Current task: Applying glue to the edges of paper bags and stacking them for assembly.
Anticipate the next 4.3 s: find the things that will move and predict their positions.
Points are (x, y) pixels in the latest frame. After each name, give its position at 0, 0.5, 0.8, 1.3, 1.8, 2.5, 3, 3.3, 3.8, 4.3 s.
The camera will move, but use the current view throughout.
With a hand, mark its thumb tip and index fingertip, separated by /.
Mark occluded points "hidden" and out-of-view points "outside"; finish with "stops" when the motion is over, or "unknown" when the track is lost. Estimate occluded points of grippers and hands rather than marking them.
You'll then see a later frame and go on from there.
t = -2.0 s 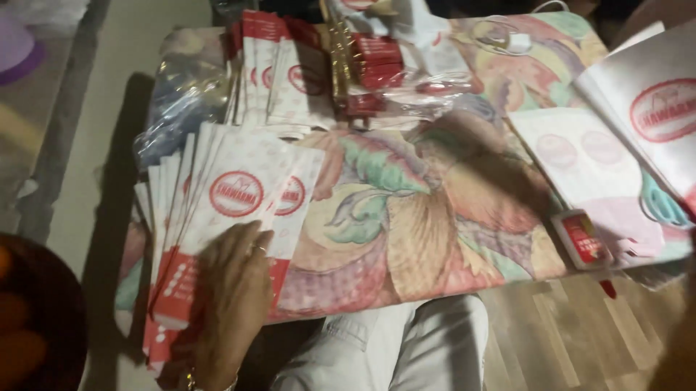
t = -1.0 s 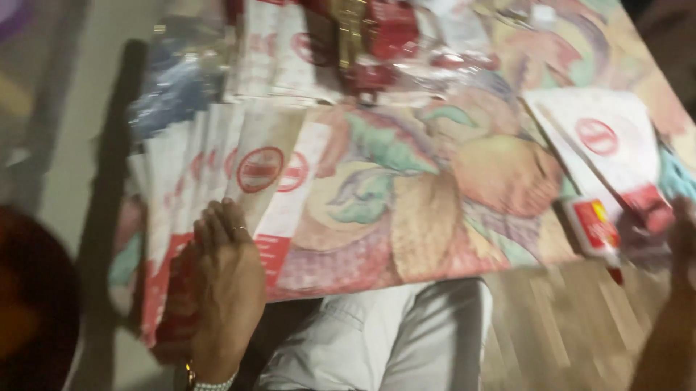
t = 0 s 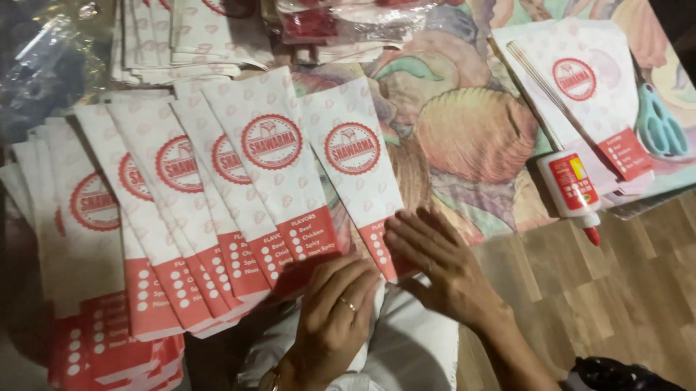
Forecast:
red and white shawarma paper bag: (361, 179) (362, 161) (363, 159) (368, 162) (370, 163) (370, 165) (380, 163) (467, 148) (533, 131) (534, 133)
red and white shawarma paper bag: (283, 177) (283, 177) (283, 177) (283, 177) (283, 177) (283, 177) (276, 168) (325, 165) (386, 155) (386, 158)
left hand: (378, 277)/(374, 270) (398, 264)/(395, 257) (392, 259)/(391, 260) (392, 265)/(390, 266) (392, 255)/(387, 260) (379, 261)/(381, 262) (362, 266)/(343, 226) (410, 273)/(396, 231) (443, 262)/(442, 229) (430, 259)/(427, 260)
right hand: (388, 276)/(386, 236) (406, 267)/(403, 250) (403, 267)/(403, 248) (412, 269)/(406, 260) (411, 259)/(409, 254) (412, 249)/(403, 240) (401, 257)/(399, 238) (466, 235)/(472, 213) (538, 213)/(538, 202) (456, 266)/(443, 255)

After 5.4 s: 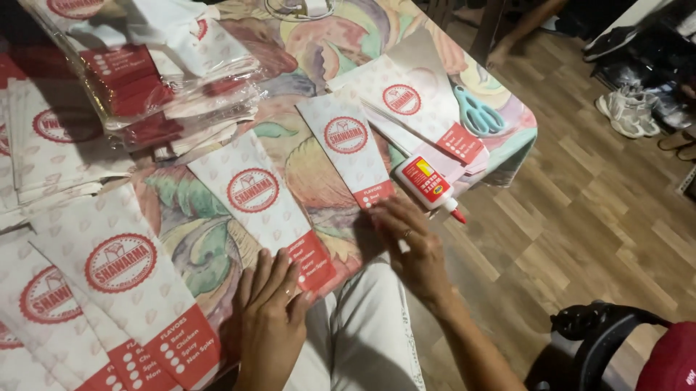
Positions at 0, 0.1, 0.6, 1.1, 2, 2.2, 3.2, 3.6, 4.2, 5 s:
red and white shawarma paper bag: (270, 214) (277, 206) (318, 187) (324, 184) (325, 183) (324, 183) (322, 181) (323, 188) stops
red and white shawarma paper bag: (139, 288) (139, 288) (139, 288) (139, 288) (139, 288) (139, 288) (139, 288) (149, 284) (184, 267) (195, 267)
left hand: (308, 293)/(299, 261) (312, 286)/(308, 257) (353, 260)/(346, 232) (358, 259)/(352, 230) (358, 254)/(354, 224) (359, 254)/(356, 223) (359, 254)/(341, 207) (216, 318)/(190, 269) (236, 304)/(214, 273) (214, 370)/(210, 369)
right hand: (378, 234)/(369, 212) (377, 230)/(373, 207) (392, 225)/(385, 207) (402, 222)/(395, 206) (392, 224)/(390, 206) (394, 223)/(391, 206) (370, 231)/(368, 210) (385, 232)/(367, 207) (316, 282)/(295, 266) (234, 362)/(216, 353)

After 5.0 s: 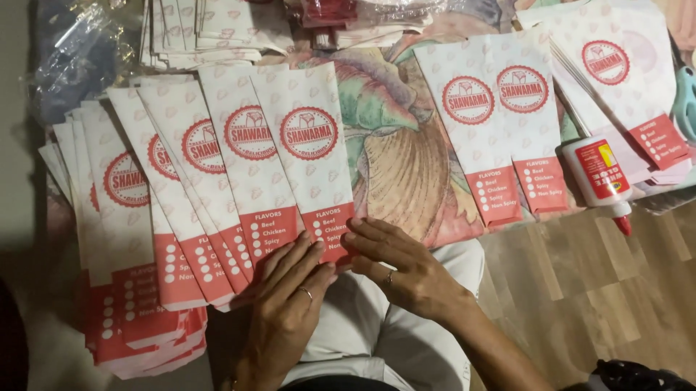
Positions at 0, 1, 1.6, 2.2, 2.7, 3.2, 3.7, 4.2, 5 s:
red and white shawarma paper bag: (316, 168) (322, 165) (331, 167) (417, 150) (417, 147) (437, 141) (436, 150) stops
red and white shawarma paper bag: (256, 174) (256, 174) (256, 174) (256, 174) (256, 174) (256, 174) (256, 174) (252, 183) (348, 168)
left hand: (334, 271)/(333, 269) (336, 263)/(340, 236) (345, 260)/(348, 234) (448, 238)/(453, 206) (439, 230)/(457, 220) (465, 246)/(461, 215) (428, 244)/(442, 231) (246, 265)/(233, 228) (368, 266)/(366, 263)
right hand: (352, 271)/(345, 256) (362, 263)/(358, 247) (371, 270)/(360, 258) (484, 239)/(473, 234) (486, 233)/(494, 218) (498, 228)/(500, 217) (513, 219)/(498, 218) (277, 287)/(262, 248) (383, 267)/(375, 257)

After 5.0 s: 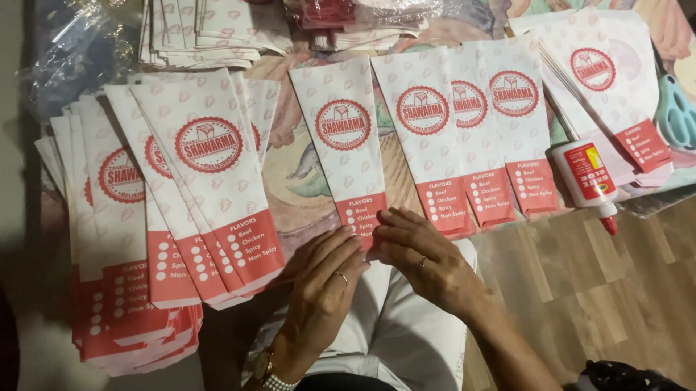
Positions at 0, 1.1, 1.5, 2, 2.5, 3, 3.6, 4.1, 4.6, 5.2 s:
red and white shawarma paper bag: (349, 160) (353, 158) (379, 154) stops
red and white shawarma paper bag: (220, 182) (220, 182) (220, 182) (220, 186) (273, 177) (273, 179) (323, 166) (326, 166) (328, 165) (333, 165)
left hand: (366, 257)/(365, 255) (369, 250)/(371, 226) (388, 242)/(394, 222) (286, 254)/(282, 220) (331, 245)/(335, 201) (291, 284)/(283, 246) (335, 263)/(334, 256) (340, 261)/(340, 258) (328, 257)/(342, 248) (330, 253)/(340, 229)
right hand: (381, 259)/(373, 249) (427, 240)/(421, 224) (409, 247)/(400, 230) (429, 241)/(433, 206) (407, 244)/(417, 212) (303, 283)/(293, 258) (361, 260)/(350, 251) (363, 263)/(353, 254) (363, 251)/(357, 247) (398, 239)/(388, 223)

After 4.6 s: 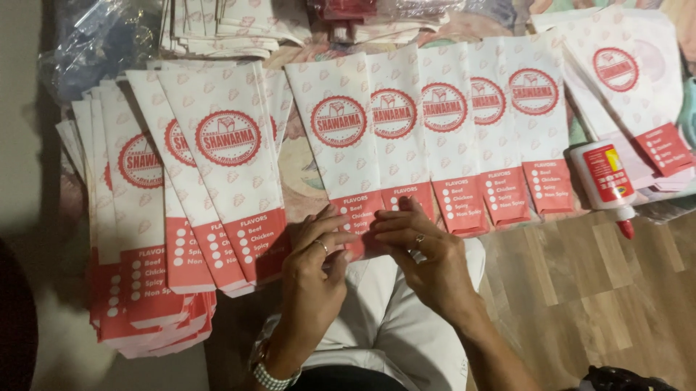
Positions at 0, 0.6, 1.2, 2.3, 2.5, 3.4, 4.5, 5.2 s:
red and white shawarma paper bag: (238, 176) (238, 176) (236, 180) (299, 166) (297, 166) (301, 165) (306, 161) (306, 161)
red and white shawarma paper bag: (278, 114) (278, 114) (278, 114) (278, 114) (278, 114) (278, 114) (252, 175) (258, 182)
red and white shawarma paper bag: hidden hidden hidden (206, 179) (206, 175) (206, 175) (200, 165) (204, 166)
left hand: (343, 249)/(356, 241) (345, 246)/(356, 222) (232, 257)/(215, 221) (244, 249)/(229, 216) (296, 269)/(297, 258) (306, 258)/(305, 253) (230, 249)/(219, 209) (250, 271)/(247, 263)
right hand: (379, 244)/(373, 240) (413, 234)/(405, 217) (280, 277)/(254, 250) (317, 280)/(318, 237) (330, 269)/(326, 251) (320, 256)/(322, 258) (267, 276)/(250, 258) (268, 276)/(261, 270)

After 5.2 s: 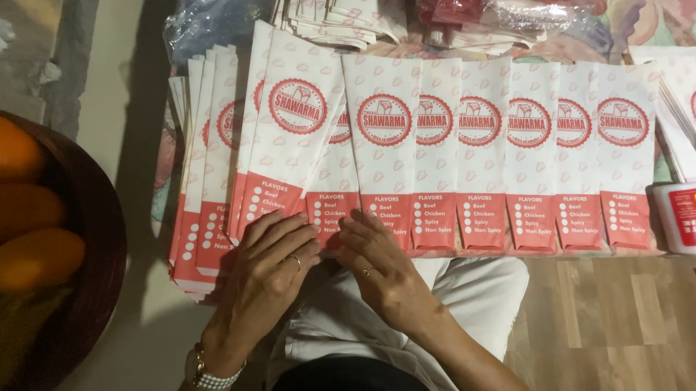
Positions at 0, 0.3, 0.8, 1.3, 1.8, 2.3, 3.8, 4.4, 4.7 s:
white glue bottle with red tip: (679, 217) (679, 217) (679, 217) (679, 217) (679, 217) outside outside outside outside
left hand: (318, 252)/(319, 243) (319, 243)/(316, 252) (312, 242)/(323, 236) (304, 251)/(331, 240) (386, 226)/(415, 226) (608, 226)/(652, 208) (583, 244)/(640, 204) (614, 249)/(636, 210) (608, 253)/(638, 204)
right hand: (341, 259)/(336, 252) (342, 250)/(342, 253) (345, 239)/(341, 241) (392, 249)/(384, 241) outside outside (694, 282)/outside outside (689, 269)/outside

